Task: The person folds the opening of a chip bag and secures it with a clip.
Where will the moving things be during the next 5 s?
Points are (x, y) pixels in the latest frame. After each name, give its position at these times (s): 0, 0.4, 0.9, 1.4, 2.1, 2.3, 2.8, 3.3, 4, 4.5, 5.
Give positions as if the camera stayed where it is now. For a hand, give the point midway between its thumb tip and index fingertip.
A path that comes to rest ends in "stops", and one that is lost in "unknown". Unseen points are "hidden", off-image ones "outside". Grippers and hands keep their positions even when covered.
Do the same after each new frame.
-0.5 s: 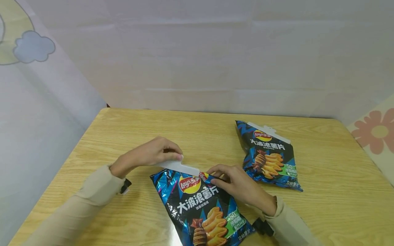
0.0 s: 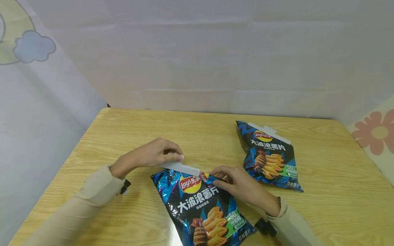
blue and black Lay's chip bag: (203, 208) (201, 208) (201, 207) (200, 208) (199, 208) (198, 208) (198, 208) (197, 208) (196, 207) (196, 207) (199, 201)
white plastic bag clip: (178, 167) (176, 167) (176, 167) (179, 167) (189, 171) (190, 171) (191, 172) (196, 174) (197, 173) (197, 172) (201, 165)
left hand: (186, 159) (184, 160) (184, 160) (186, 160) (198, 164) (199, 164) (199, 165) (203, 168) (205, 166) (204, 164) (198, 154)

